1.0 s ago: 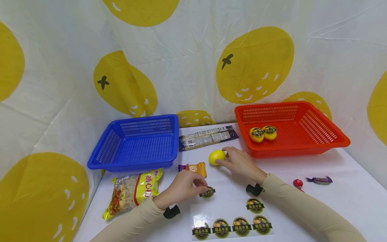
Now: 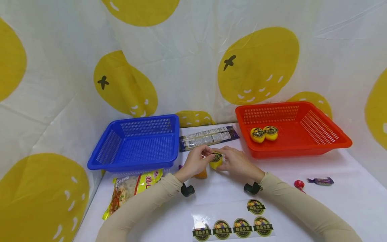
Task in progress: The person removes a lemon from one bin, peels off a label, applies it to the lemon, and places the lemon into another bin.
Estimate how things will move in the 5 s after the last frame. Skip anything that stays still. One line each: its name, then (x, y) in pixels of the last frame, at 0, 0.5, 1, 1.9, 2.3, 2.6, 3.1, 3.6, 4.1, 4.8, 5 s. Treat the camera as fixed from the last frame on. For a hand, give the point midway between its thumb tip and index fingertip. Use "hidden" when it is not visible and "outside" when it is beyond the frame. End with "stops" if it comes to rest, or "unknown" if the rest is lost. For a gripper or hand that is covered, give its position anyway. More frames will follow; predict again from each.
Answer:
yellow lemon: (216, 161) (216, 161) (216, 162) (217, 161) (216, 161) (215, 162) (215, 162) (215, 162) (215, 160) (221, 161) (230, 166)
round black and gold fruit label: (216, 157) (217, 157) (217, 158) (218, 156) (216, 156) (216, 156) (216, 156) (215, 156) (217, 156) (221, 157) (230, 161)
left hand: (218, 156) (219, 155) (220, 154) (219, 154) (219, 155) (219, 155) (219, 155) (218, 156) (219, 156) (220, 150) (224, 145)
right hand: (218, 161) (218, 161) (219, 161) (219, 159) (221, 155) (221, 156) (222, 157) (220, 159) (216, 161) (222, 163) (232, 166)

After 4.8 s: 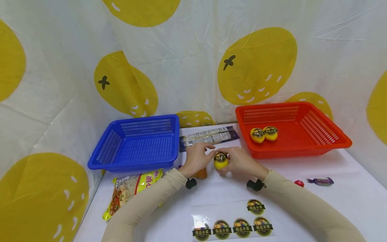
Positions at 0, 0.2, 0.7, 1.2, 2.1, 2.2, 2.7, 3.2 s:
yellow lemon: (221, 161) (230, 166) (269, 153) (292, 124) (287, 127) (287, 128) stops
round black and gold fruit label: (221, 157) (230, 161) (268, 148) (293, 119) (287, 123) (287, 125) stops
left hand: (220, 150) (224, 145) (247, 144) (256, 145) stops
right hand: (222, 163) (232, 166) (270, 155) (294, 124) (290, 127) stops

